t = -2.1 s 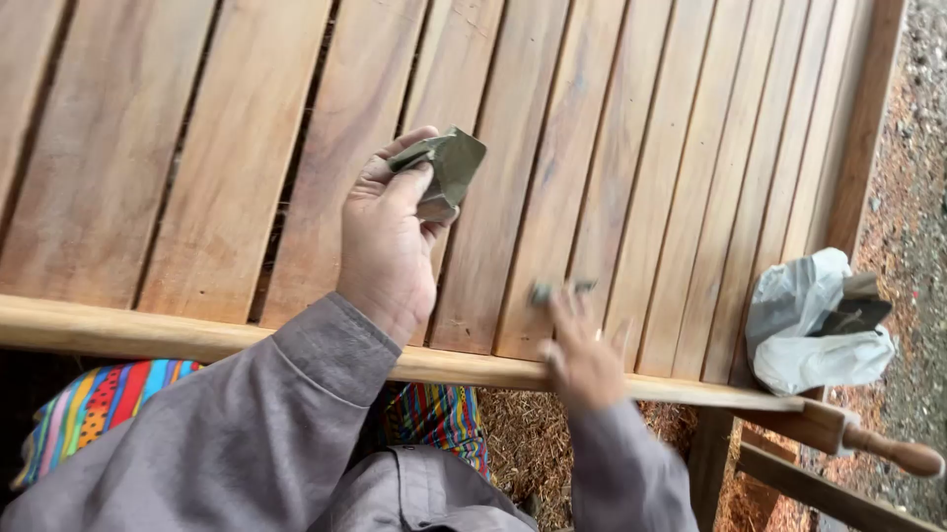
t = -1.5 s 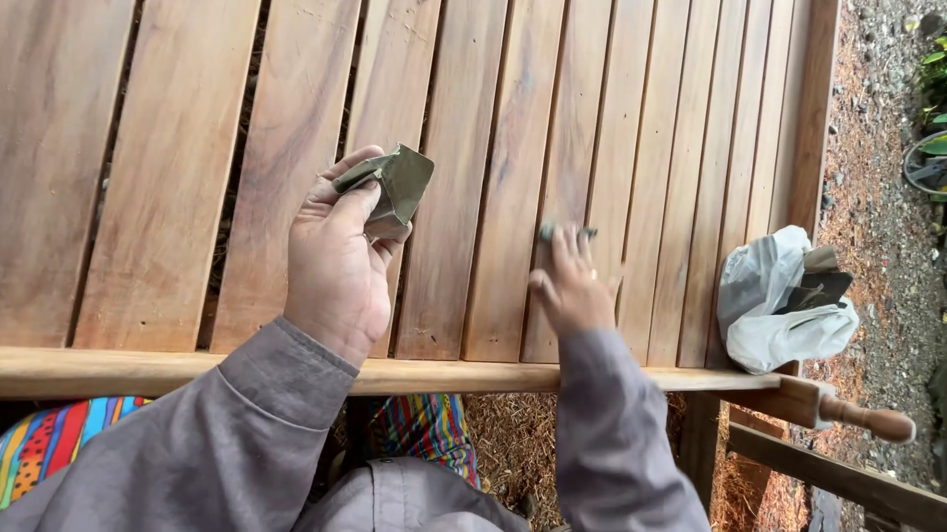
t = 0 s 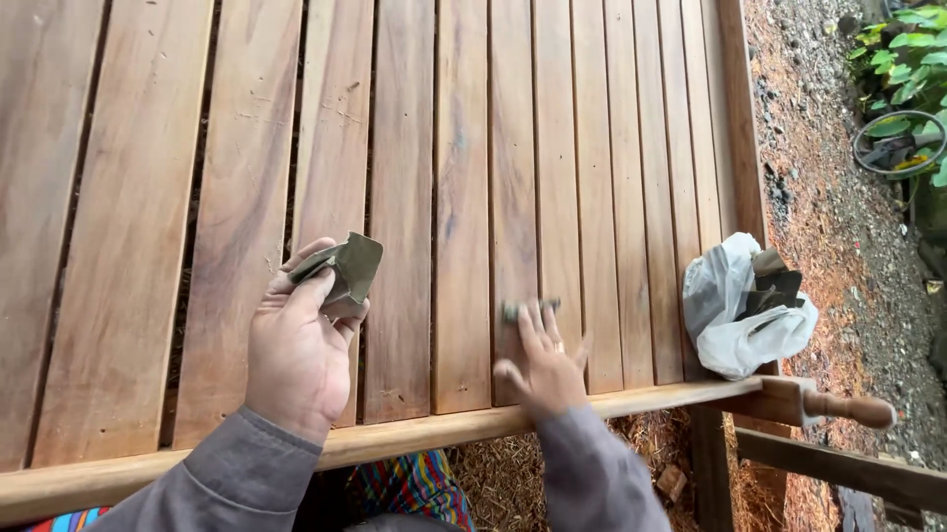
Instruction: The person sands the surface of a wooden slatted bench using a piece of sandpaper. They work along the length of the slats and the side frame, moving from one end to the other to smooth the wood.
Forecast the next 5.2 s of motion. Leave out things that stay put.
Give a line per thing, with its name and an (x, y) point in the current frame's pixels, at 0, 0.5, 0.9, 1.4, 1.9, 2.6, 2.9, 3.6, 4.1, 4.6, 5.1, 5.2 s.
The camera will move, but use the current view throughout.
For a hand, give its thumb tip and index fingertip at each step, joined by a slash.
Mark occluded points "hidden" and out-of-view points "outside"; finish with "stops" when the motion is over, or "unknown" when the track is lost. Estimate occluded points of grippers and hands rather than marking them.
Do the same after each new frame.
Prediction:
folded olive-green sandpaper sheets: (348, 272) (353, 271) (355, 279) (361, 281) (357, 277) (352, 274) (352, 272) (346, 279) (348, 278) (332, 273) stops
small dark sandpaper piece: (528, 309) (516, 267) (519, 169) (516, 141) (534, 134) (529, 177) (520, 191) (529, 187) (520, 216) (521, 255) (567, 297) (576, 321)
left hand: (333, 273)/(326, 248) (336, 276)/(329, 249) (341, 282)/(331, 255) (345, 282)/(338, 255) (341, 281)/(335, 255) (334, 275)/(327, 249) (336, 275)/(328, 248) (336, 281)/(326, 254) (337, 282)/(329, 255) (320, 281)/(310, 254) (309, 281)/(300, 253) (311, 279)/(302, 250)
right hand: (493, 365)/(520, 309) (474, 330)/(502, 272) (469, 205)/(507, 165) (464, 172)/(503, 137) (490, 143)/(522, 126) (487, 205)/(517, 170) (485, 216)/(508, 179) (484, 204)/(511, 174) (468, 245)/(495, 198) (470, 300)/(501, 248) (523, 326)/(550, 283) (530, 357)/(561, 315)

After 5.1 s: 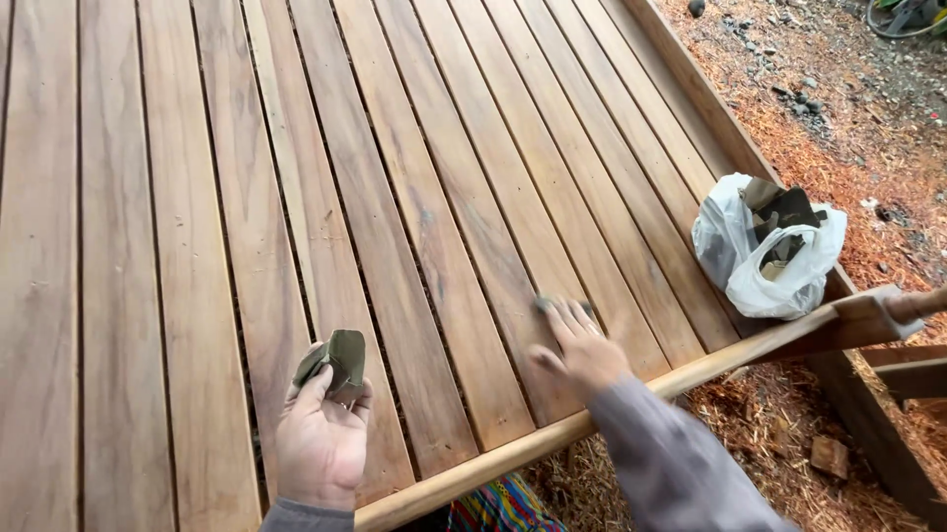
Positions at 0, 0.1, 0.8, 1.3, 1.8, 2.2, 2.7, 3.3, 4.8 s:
folded olive-green sandpaper sheets: (339, 365) (339, 360) (349, 363) (349, 361) (358, 367) (369, 370) (368, 369) (372, 369) (363, 355)
small dark sandpaper piece: (562, 306) (583, 324) (561, 296) (580, 332) (584, 332) (553, 267) (540, 199) (520, 191) (535, 238)
left hand: (330, 373)/(317, 354) (330, 371)/(317, 351) (339, 370)/(326, 351) (339, 372)/(326, 354) (349, 376)/(335, 355) (360, 377)/(347, 358) (358, 374)/(347, 357) (361, 376)/(352, 357) (351, 359)/(341, 342)
right hand: (530, 347)/(547, 300) (551, 372)/(570, 324) (532, 337)/(546, 291) (553, 385)/(567, 334) (558, 385)/(573, 336) (525, 298)/(539, 260) (497, 222)/(528, 194) (483, 218)/(511, 185) (507, 267)/(522, 230)

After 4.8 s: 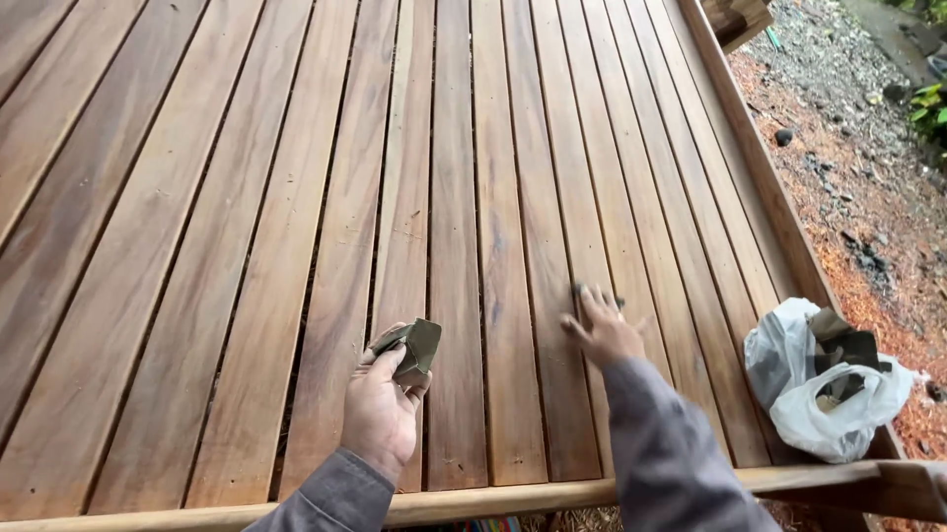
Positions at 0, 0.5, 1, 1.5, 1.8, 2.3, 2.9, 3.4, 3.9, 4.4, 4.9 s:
small dark sandpaper piece: (596, 296) (589, 302) (596, 310) (593, 302) (588, 257) (612, 266) (642, 333) (643, 356) (652, 355) (670, 342) (671, 291)
left hand: (402, 349)/(398, 330) (395, 352)/(392, 344) (387, 351)/(385, 339) (381, 347)/(379, 340) (381, 350)/(381, 337) (385, 355)/(382, 346) (382, 354)/(384, 338) (390, 353)/(389, 343) (385, 348)/(380, 334) (388, 352)/(385, 333) (388, 357)/(386, 345)
right hand: (563, 314)/(584, 284) (552, 321)/(577, 290) (559, 336)/(583, 303) (552, 325)/(579, 291) (544, 265)/(573, 245) (569, 275)/(600, 256) (618, 351)/(635, 319) (616, 385)/(634, 345) (622, 388)/(643, 350) (641, 361)/(658, 330) (639, 303)/(658, 277)

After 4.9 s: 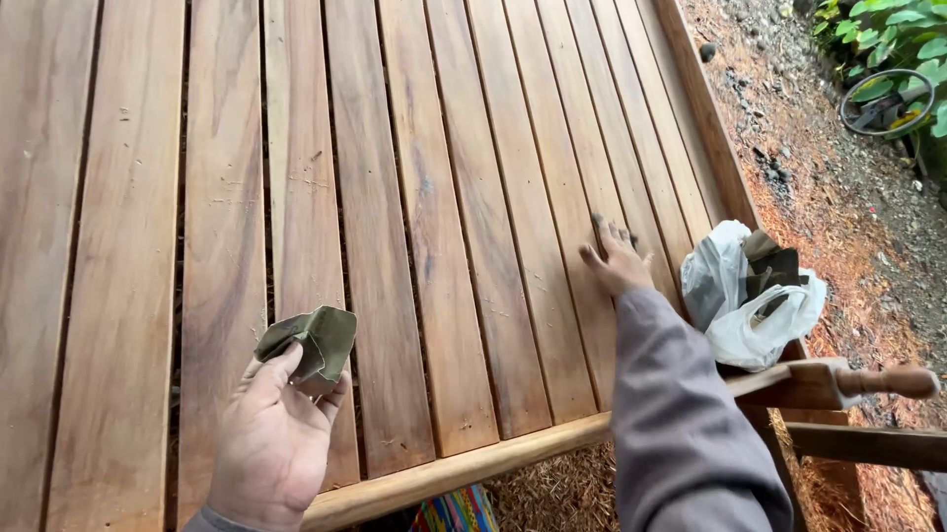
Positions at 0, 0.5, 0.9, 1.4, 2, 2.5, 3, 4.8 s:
small dark sandpaper piece: (613, 229) (630, 277) (644, 342) (652, 337) (645, 296) (648, 288) (650, 285) (648, 317)
left hand: (294, 350)/(290, 334) (297, 342)/(288, 328) (285, 345)/(271, 330) (286, 347)/(276, 329) (294, 360)/(286, 344) (294, 353)/(282, 342) (301, 353)/(289, 344) unknown
right hand: (581, 245)/(598, 215) (608, 297)/(620, 262) (615, 373)/(635, 333) (618, 350)/(651, 333) (610, 307)/(643, 287) (618, 299)/(644, 281) (619, 294)/(645, 278) (607, 328)/(630, 300)

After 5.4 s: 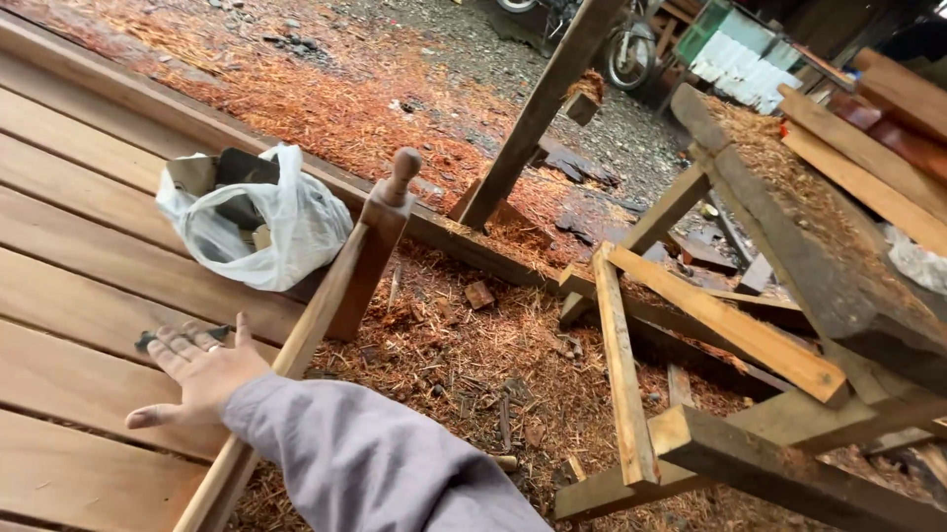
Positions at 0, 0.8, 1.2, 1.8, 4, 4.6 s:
small dark sandpaper piece: (178, 338) (215, 346) (201, 349) (189, 381) hidden outside
right hand: (126, 423)/(145, 337) (179, 412)/(202, 350) (177, 415)/(189, 344) (189, 448)/(187, 381) unknown

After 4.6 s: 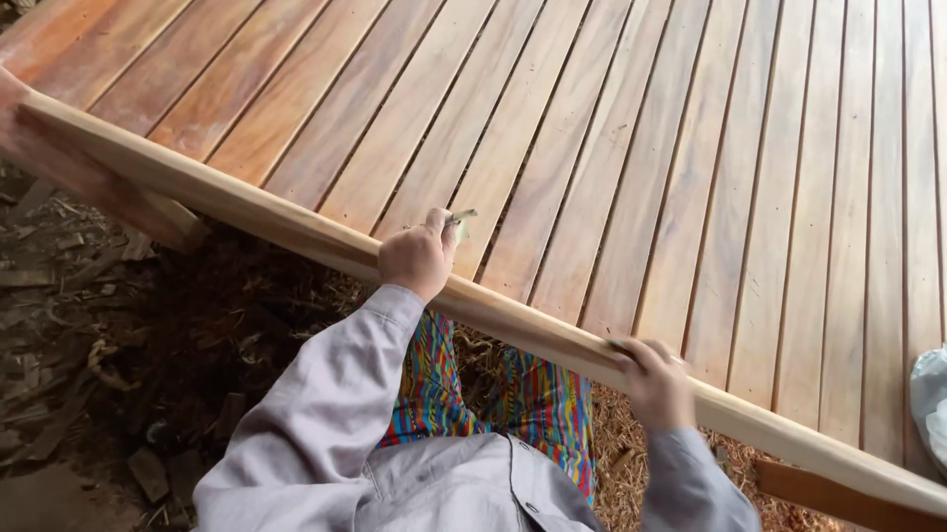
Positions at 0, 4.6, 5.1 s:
small dark sandpaper piece: (621, 349) (846, 434) (826, 429)
right hand: (609, 357)/(607, 337) (821, 465)/(848, 437) (834, 469)/(825, 432)

